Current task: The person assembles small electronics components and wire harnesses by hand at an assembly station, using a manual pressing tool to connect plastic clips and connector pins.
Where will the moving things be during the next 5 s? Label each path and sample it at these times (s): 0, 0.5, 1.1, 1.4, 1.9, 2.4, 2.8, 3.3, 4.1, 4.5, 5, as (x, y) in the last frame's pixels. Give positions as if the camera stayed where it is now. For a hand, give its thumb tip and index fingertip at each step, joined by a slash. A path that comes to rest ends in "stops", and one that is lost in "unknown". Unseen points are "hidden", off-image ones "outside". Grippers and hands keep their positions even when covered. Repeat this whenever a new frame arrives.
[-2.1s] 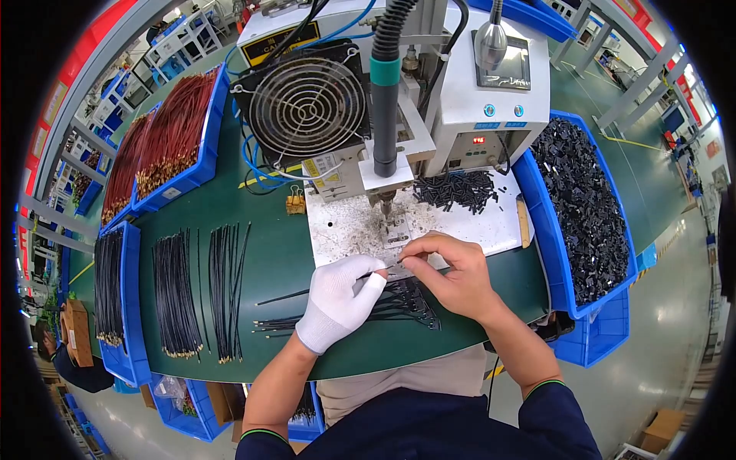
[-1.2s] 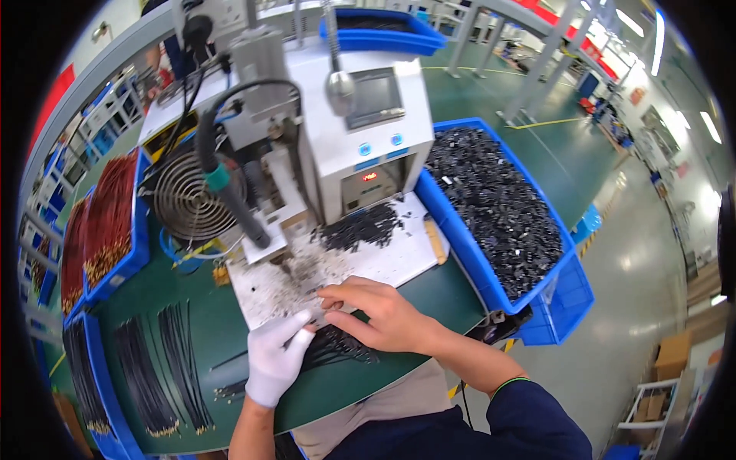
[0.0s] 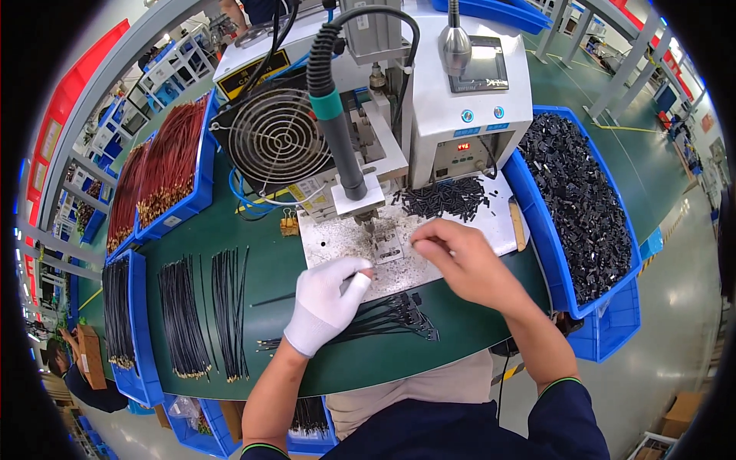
thin black cable with metal tip: (311, 291) (302, 269) (305, 268) (305, 266) (306, 266) (306, 266) (305, 266) (306, 265) (345, 311) (334, 324) (334, 324)
small black plastic connector: (413, 244) (378, 241) (378, 243) (378, 242) (378, 241) (378, 242) (377, 242) (378, 241) (402, 298) (416, 299) hidden
left hand: (363, 277)/(363, 270) (358, 252)/(357, 246) (361, 250)/(360, 246) (363, 250)/(361, 246) (363, 250)/(362, 245) (362, 249)/(362, 243) (362, 250)/(361, 245) (362, 249)/(361, 246) (340, 315)/(336, 308) (237, 281)/(236, 278) (261, 287)/(266, 271)
right hand: (419, 248)/(416, 242) (387, 244)/(383, 234) stops

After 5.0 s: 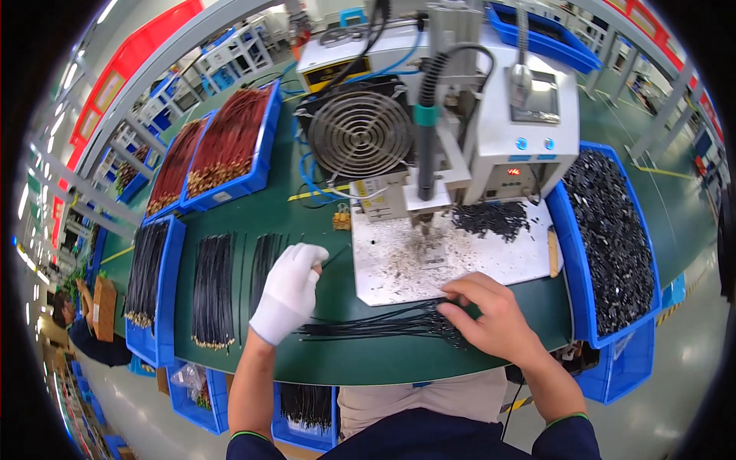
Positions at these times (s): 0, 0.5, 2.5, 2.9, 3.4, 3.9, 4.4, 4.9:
thin black cable with metal tip: (301, 281) (357, 301) (361, 293) (358, 292) (360, 294) (357, 290) (353, 265) (355, 264)
small black plastic connector: hidden hidden hidden hidden (601, 255) (511, 270) (432, 245) (426, 248)
left hand: (307, 271)/(316, 257) (390, 296)/(395, 283) (415, 283)/(414, 276) (411, 283)/(412, 275) (407, 279)/(412, 269) (409, 275)/(408, 271) (407, 253)/(405, 249) (410, 254)/(409, 250)
right hand: (441, 310)/(444, 292) (411, 291)/(414, 287) (437, 275)/(439, 271) (456, 278)/(459, 269) (605, 263)/(604, 255) (512, 278)/(514, 259) (434, 253)/(432, 241) (430, 255)/(429, 244)

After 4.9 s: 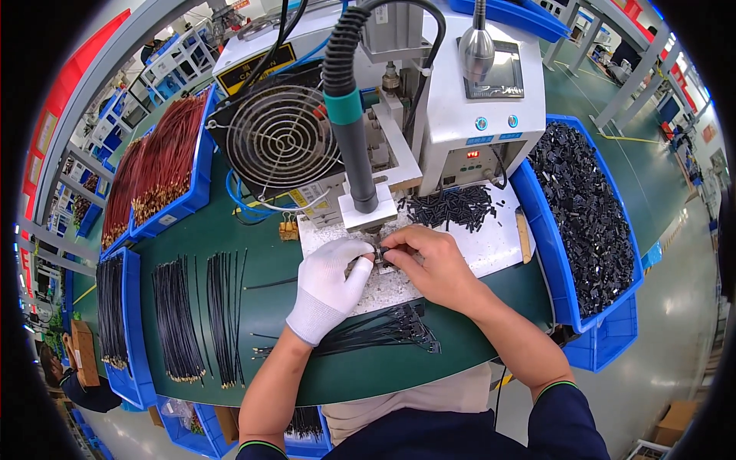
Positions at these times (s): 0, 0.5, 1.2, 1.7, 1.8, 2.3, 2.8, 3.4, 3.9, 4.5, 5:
thin black cable with metal tip: (307, 278) (307, 276) (307, 274) (307, 274) (307, 274) (309, 277) (328, 334) (328, 334) hidden hidden hidden
thin black cable with metal tip: hidden hidden hidden hidden hidden hidden hidden (237, 311) (255, 312) (312, 317) (303, 307)
small black plastic connector: (382, 250) (381, 251) (381, 250) (381, 250) (382, 249) (384, 257) (414, 308) hidden hidden hidden hidden
left hand: (365, 259)/(364, 254) (364, 259)/(365, 253) (365, 260)/(363, 253) (365, 258)/(365, 252) (365, 258)/(365, 252) (360, 272)/(356, 262) (246, 273)/(244, 272) (255, 271)/(254, 261) (274, 278)/(274, 268) (361, 301)/(359, 294) (357, 283)/(354, 281)
right hand: (387, 257)/(384, 245) (386, 256)/(383, 245) (388, 256)/(385, 244) (388, 256)/(383, 244) (388, 256)/(383, 244) (391, 265)/(388, 255) (414, 327)/(417, 300) (398, 326)/(401, 304) (383, 322)/(384, 302) (372, 299)/(373, 293) (447, 234)/(448, 230)

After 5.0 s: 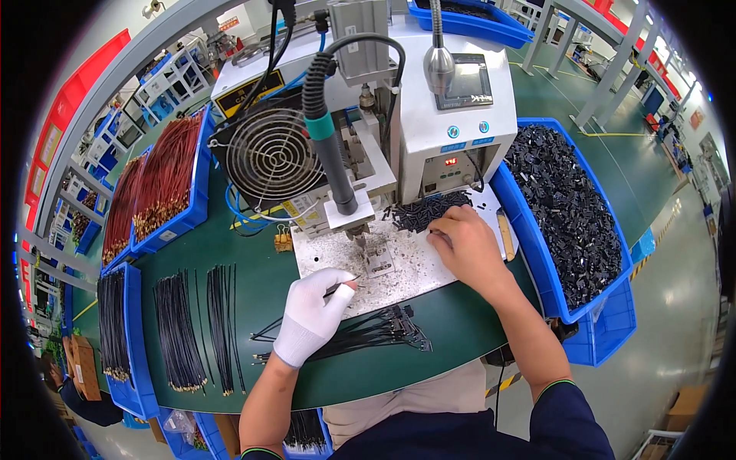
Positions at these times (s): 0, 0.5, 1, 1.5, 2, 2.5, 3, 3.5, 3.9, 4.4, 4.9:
thin black cable with metal tip: (299, 310) (308, 311) (308, 311) (306, 310) (306, 311) (306, 304) (297, 286) (301, 288) (304, 281) stops
small black plastic connector: hidden hidden hidden hidden (552, 230) (446, 257) (376, 254) stops
short black tube sleeve: (430, 231) (385, 278) (371, 283) hidden hidden hidden hidden hidden hidden hidden hidden
left hand: (349, 286)/(346, 285) (357, 294)/(357, 288) (358, 294)/(358, 289) (358, 297)/(357, 289) (357, 294)/(357, 288) (357, 291)/(359, 285) (353, 268)/(350, 264) (350, 265)/(349, 260) stops
right hand: (432, 238)/(433, 234) (393, 276)/(390, 273) (380, 283)/(377, 277) (415, 277)/(414, 266) (556, 231)/(557, 230) (451, 266)/(441, 251) (379, 263)/(376, 252) stops

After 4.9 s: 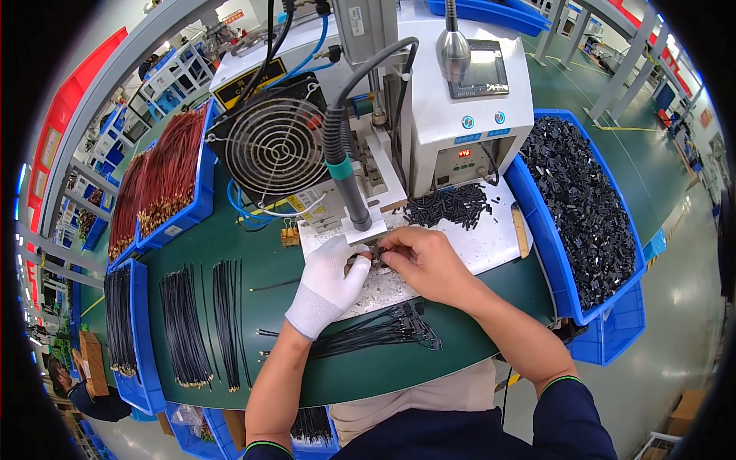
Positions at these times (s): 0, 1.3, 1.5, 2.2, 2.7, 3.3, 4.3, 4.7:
thin black cable with metal tip: (311, 277) (318, 311) (330, 332) hidden hidden hidden hidden hidden
thin black cable with metal tip: hidden hidden hidden (255, 322) (311, 336) (320, 323) (313, 304) (314, 305)
small black plastic connector: (381, 251) (399, 297) (406, 311) hidden hidden hidden hidden hidden
left hand: (362, 259)/(358, 253) (347, 313)/(345, 295) (288, 306)/(285, 297) (271, 299)/(277, 281) (355, 316)/(357, 302) (372, 298)/(372, 297) (367, 289)/(367, 281) (371, 291)/(371, 283)
right hand: (383, 259)/(381, 247) (401, 302)/(404, 296) (409, 324)/(417, 315) (392, 314)/(395, 300) (369, 307)/(359, 296) (379, 307)/(384, 305) (399, 279)/(398, 273) (392, 285)/(397, 278)

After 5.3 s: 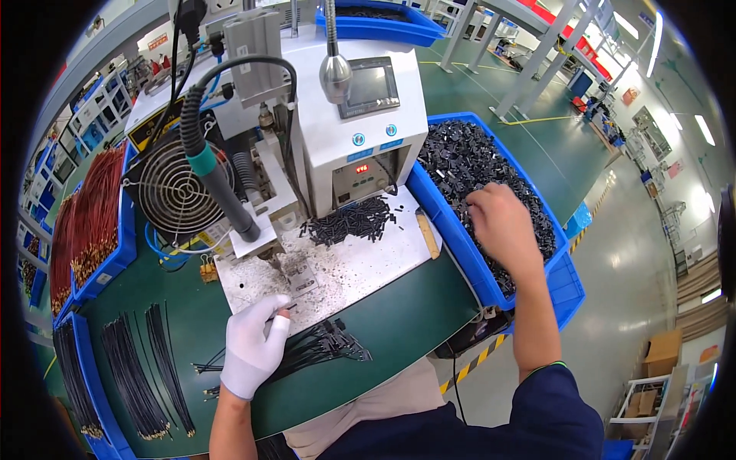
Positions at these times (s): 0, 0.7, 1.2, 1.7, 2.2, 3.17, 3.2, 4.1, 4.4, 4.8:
thin black cable with metal tip: (238, 338) (236, 337) (227, 320) (231, 316) (231, 316) (233, 312) (233, 312) (233, 312) (229, 317) (263, 359)
small black plastic connector: (468, 205) (453, 233) (301, 268) (294, 272) (293, 274) (293, 273) (293, 273) (293, 273) (291, 278) (336, 323)
left hand: (283, 315)/(281, 306) (282, 311)/(278, 305) (273, 291)/(272, 287) (277, 287)/(276, 280) (276, 285)/(276, 279) (279, 285)/(278, 276) (279, 285)/(278, 276) (278, 284)/(278, 277) (275, 291)/(273, 281) (196, 331)/(195, 324)
right hand: (470, 213)/(466, 206) (454, 232)/(453, 233) (308, 275)/(300, 262) (300, 279)/(294, 268) (298, 279)/(292, 269) (297, 278)/(291, 266) (297, 278)/(291, 266) (297, 277)/(292, 267) (299, 283)/(294, 274) (342, 338)/(336, 314)

